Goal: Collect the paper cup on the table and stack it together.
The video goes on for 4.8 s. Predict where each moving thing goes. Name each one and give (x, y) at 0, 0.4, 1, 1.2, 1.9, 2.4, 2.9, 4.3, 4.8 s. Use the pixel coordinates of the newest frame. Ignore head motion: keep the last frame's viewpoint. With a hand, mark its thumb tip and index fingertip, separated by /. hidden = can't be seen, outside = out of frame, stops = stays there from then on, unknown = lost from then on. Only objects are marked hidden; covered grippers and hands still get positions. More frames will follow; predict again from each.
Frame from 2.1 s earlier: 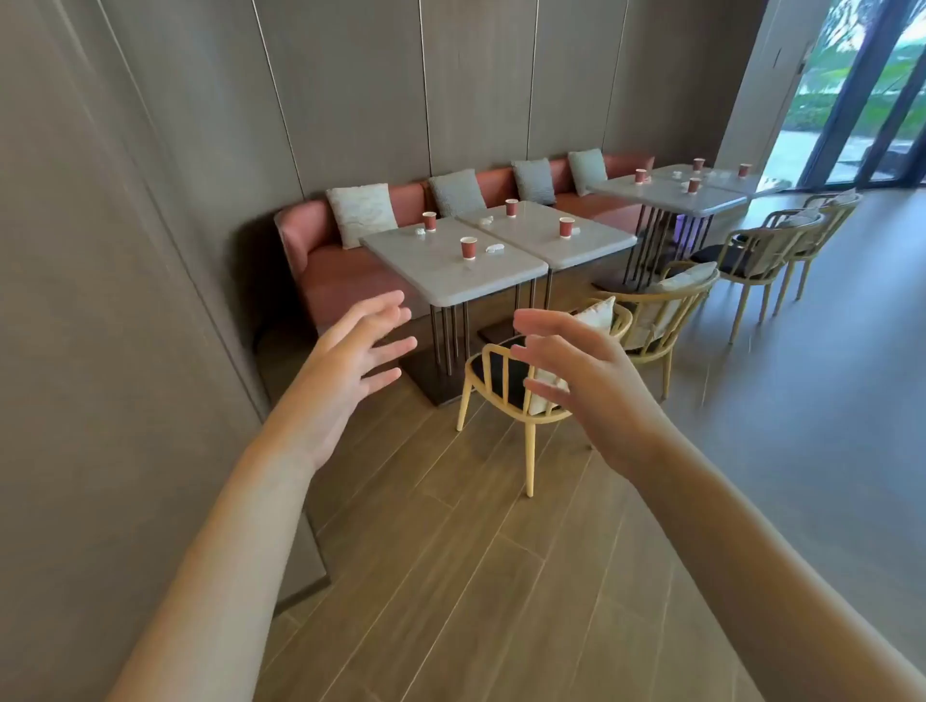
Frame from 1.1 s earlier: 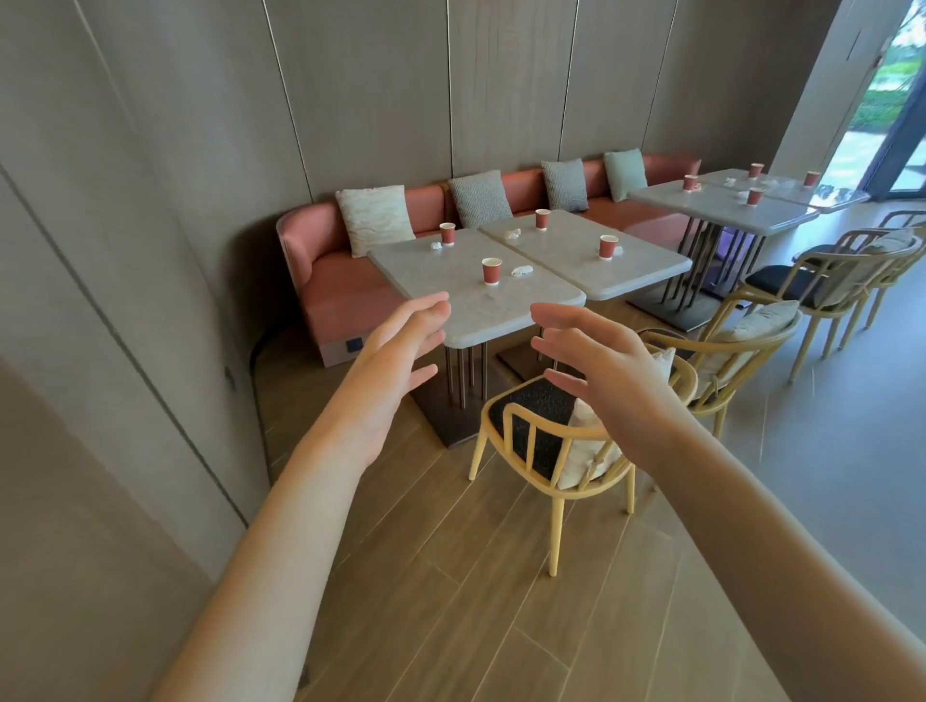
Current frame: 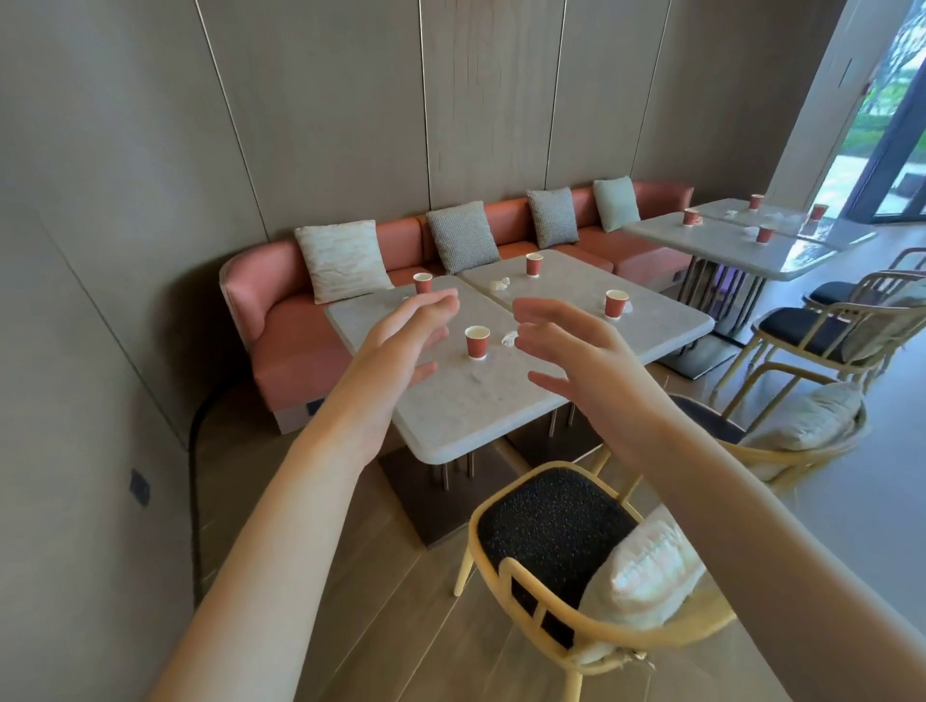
red paper cup: (477, 342) (477, 342) (477, 342) (477, 342) (477, 342) (477, 342) (477, 342) (462, 323) (456, 316)
left hand: (456, 298)/(468, 284) (368, 239)/(392, 240) (390, 231)/(403, 237) (407, 217)/(418, 224) (451, 248)/(454, 250) (459, 268)/(460, 268) (455, 279)/(455, 276) (430, 287)/(431, 284) (421, 291)/(423, 288)
right hand: (521, 323)/(510, 297) (444, 265)/(442, 247) (447, 235)/(446, 225) (457, 223)/(457, 213) (477, 259)/(477, 252) (476, 277)/(480, 271) (460, 314)/(489, 303) (444, 312)/(472, 307) (440, 305)/(465, 301)

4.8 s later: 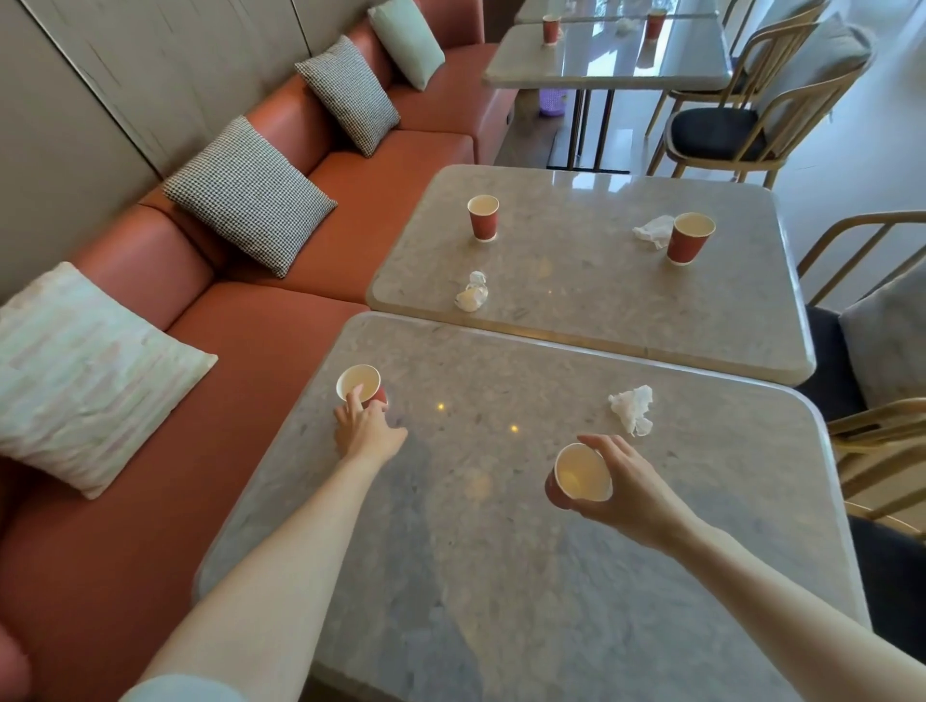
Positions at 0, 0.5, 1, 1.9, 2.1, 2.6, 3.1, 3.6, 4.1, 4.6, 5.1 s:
red paper cup: (577, 476) (580, 480) (583, 482) (603, 460) (605, 445) (581, 424) (576, 432) (578, 427) (590, 450) (598, 522) (497, 522)
red paper cup: (360, 386) (362, 388) (433, 401) (497, 429) (520, 437) (551, 463) (553, 454) (558, 450) (538, 488) (516, 526) (495, 566)
left hand: (399, 430)/(386, 412) (399, 427)/(388, 412) (435, 421)/(415, 417) (502, 458)/(489, 446) (532, 467)/(507, 411) (583, 488)/(552, 428) (605, 489)/(570, 412) (611, 479)/(576, 409) (621, 507)/(589, 435) (643, 585)/(597, 513) (541, 572)/(494, 508)
right hand: (560, 501)/(578, 436) (563, 501)/(581, 437) (568, 503)/(583, 440) (583, 485)/(599, 418) (586, 468)/(602, 397) (560, 454)/(572, 364) (555, 472)/(563, 381) (551, 471)/(572, 382) (563, 500)/(594, 423) (582, 591)/(616, 513) (505, 544)/(519, 498)

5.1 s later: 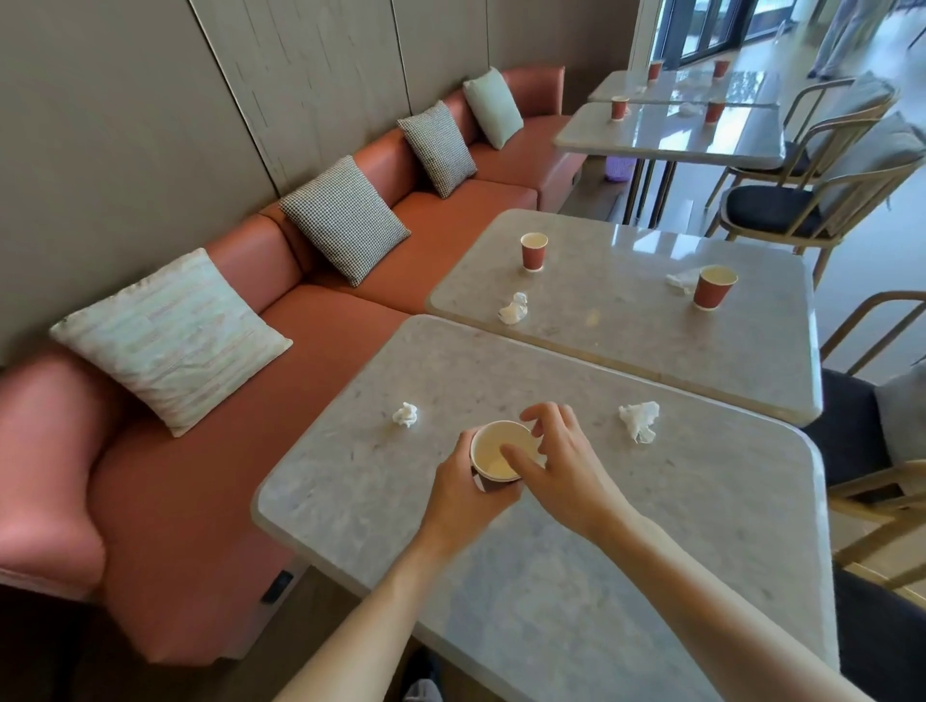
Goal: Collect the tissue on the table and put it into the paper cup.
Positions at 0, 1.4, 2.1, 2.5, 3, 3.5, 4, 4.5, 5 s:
red paper cup: (502, 453) (321, 361) (361, 367) (374, 374) (419, 396) (516, 418) (568, 411) (558, 410) (554, 407)
small crumpled white tissue: (405, 414) (405, 414) (425, 374) (381, 359) (444, 391) (513, 425) (562, 417) (552, 417) (550, 414)
crumpled white tissue: (638, 421) (638, 421) (638, 421) (638, 421) (638, 421) (638, 421) (640, 412) (627, 427) (597, 430)
left hand: (529, 483)/(501, 433) (328, 385)/(319, 343) (363, 390)/(362, 350) (377, 400)/(380, 357) (421, 423)/(427, 377) (518, 448)/(520, 399) (576, 436)/(567, 390) (568, 438)/(558, 391) (564, 436)/(553, 387)
right hand: (504, 447)/(520, 423) (407, 423)/(396, 410) (420, 375)/(414, 377) (382, 356)/(380, 343) (416, 382)/(417, 368) (542, 396)/(540, 390) (626, 403)/(629, 407) (628, 419)/(627, 413) (602, 419)/(603, 424)

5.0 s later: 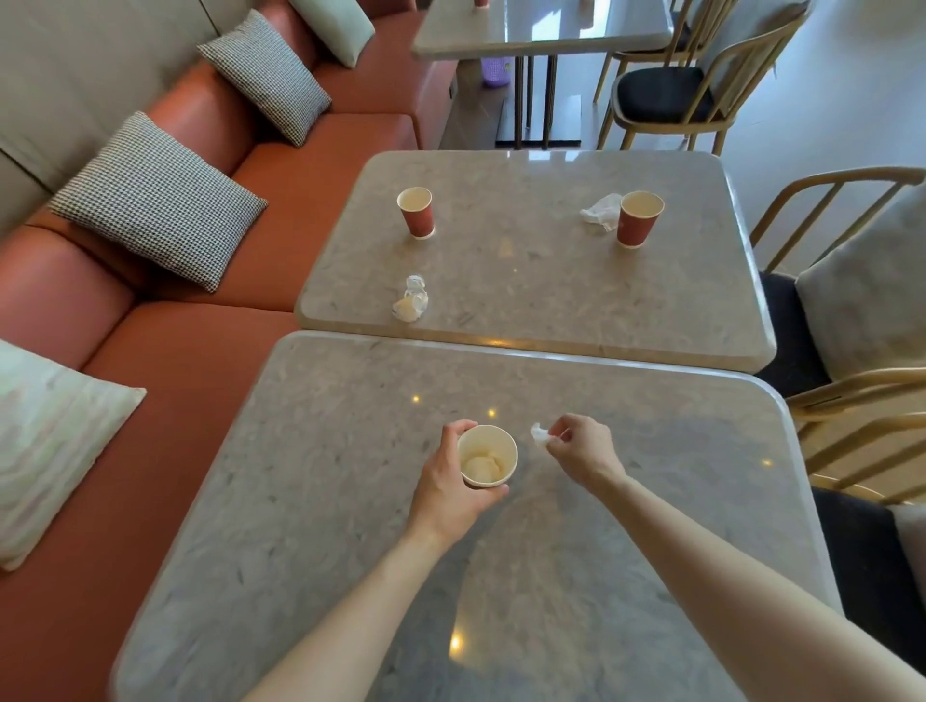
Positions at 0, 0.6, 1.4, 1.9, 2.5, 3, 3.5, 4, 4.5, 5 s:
red paper cup: (486, 457) (417, 472) (243, 545) outside outside (0, 432) (182, 408) (324, 365) (366, 334) (364, 336)
red paper cup: hidden hidden hidden hidden hidden outside (179, 438) (312, 386) (352, 351) (348, 350)
crumpled white tissue: (543, 434) (420, 470) (289, 522) (170, 535) (29, 551) (106, 422) (252, 402) (372, 386) (400, 365) (396, 369)
left hand: (508, 491)/(478, 433) (449, 505)/(411, 446) (284, 574)/(230, 513) outside outside (13, 471)/(9, 394) (137, 435)/(209, 362) (336, 339)/(349, 333) (388, 322)/(403, 317) (387, 316)/(406, 312)
right hand: (548, 437)/(550, 442) (424, 487)/(421, 477) (229, 513)/(202, 533) outside outside (20, 491)/(57, 413) (161, 442)/(206, 401) (298, 385)/(340, 362) (341, 345)/(380, 333) (340, 344)/(375, 333)

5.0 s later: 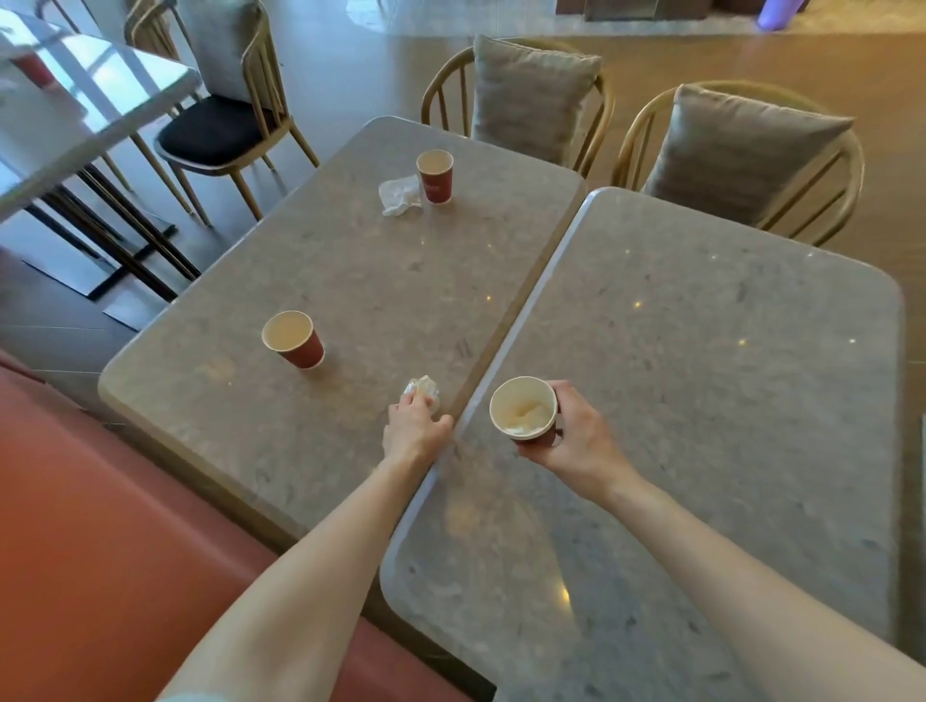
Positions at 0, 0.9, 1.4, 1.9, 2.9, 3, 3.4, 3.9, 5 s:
red paper cup: (524, 411) (579, 423) (592, 445) (588, 461) (335, 313) (328, 305) (326, 282) (321, 268) (429, 273)
red paper cup: (534, 436) hidden hidden hidden hidden hidden (321, 306) (310, 294) hidden
red paper cup: (294, 339) (294, 339) (294, 339) (294, 339) (294, 339) (294, 339) (311, 335) (327, 319) (413, 300)
crumpled white tissue: (421, 391) (579, 425) (581, 445) (584, 464) (341, 320) (334, 314) (332, 289) (327, 277) (434, 285)
left hand: (440, 418)/(428, 403) (576, 427)/(565, 446) (650, 469)/(594, 487) (618, 505)/(576, 487) (278, 342)/(251, 298) (292, 350)/(259, 300) (314, 353)/(299, 316) (342, 337)/(327, 300) (444, 314)/(442, 261)
right hand: (516, 447)/(530, 395) (555, 460)/(571, 411) (584, 481)/(591, 451) (577, 502)/(588, 455) (323, 348)/(346, 305) (317, 340)/(338, 296) (304, 314)/(347, 246) (299, 303)/(335, 241) (394, 268)/(425, 244)

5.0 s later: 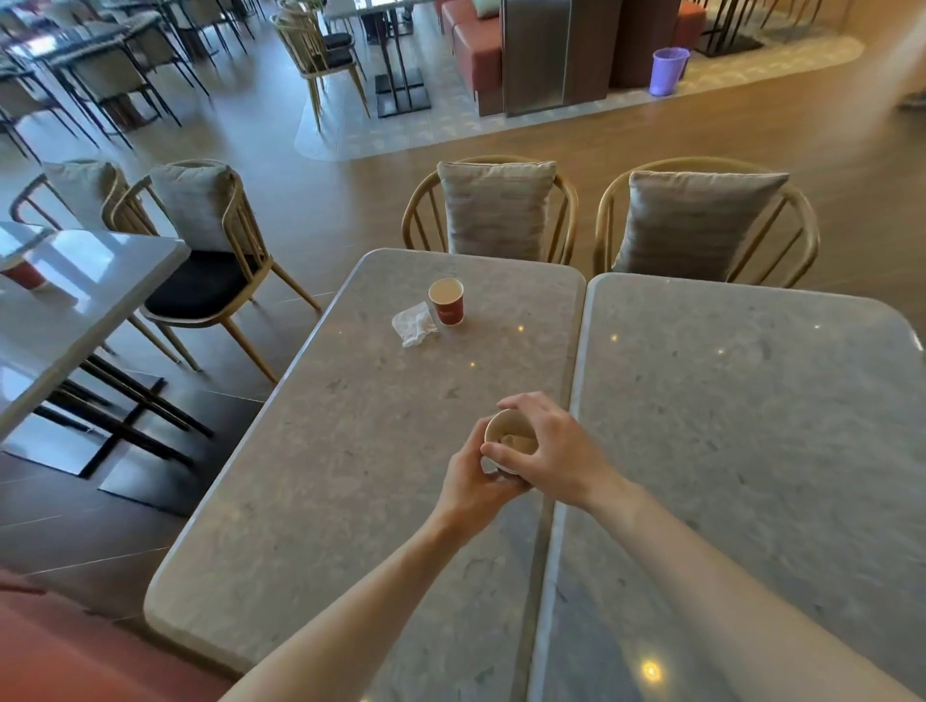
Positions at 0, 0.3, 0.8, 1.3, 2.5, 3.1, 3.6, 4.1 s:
red paper cup: (511, 434) (552, 415) (580, 403) (535, 389) (476, 348) (483, 334) (443, 321) (409, 349)
red paper cup: (499, 463) (540, 447) (569, 432) (531, 415) hidden hidden (423, 341) hidden
red paper cup: (447, 301) (447, 301) (447, 301) (447, 301) (447, 301) (455, 308) (433, 358) (389, 365)
crumpled white tissue: (515, 441) (555, 423) (583, 411) (535, 394) (476, 353) (482, 339) (440, 324) (406, 355)
left hand: (536, 473)/(518, 418) (573, 456)/(556, 404) (609, 430)/(584, 395) (556, 414)/(537, 383) (447, 321)/(421, 301) (465, 324)/(449, 300) (455, 382)/(445, 343) (415, 390)/(412, 352)
right hand: (483, 444)/(496, 403) (527, 420)/(543, 395) (557, 412)/(584, 376) (511, 407)/(550, 362) (453, 361)/(490, 332) (460, 348)/(499, 315) (417, 334)/(458, 301) (376, 364)/(416, 331)

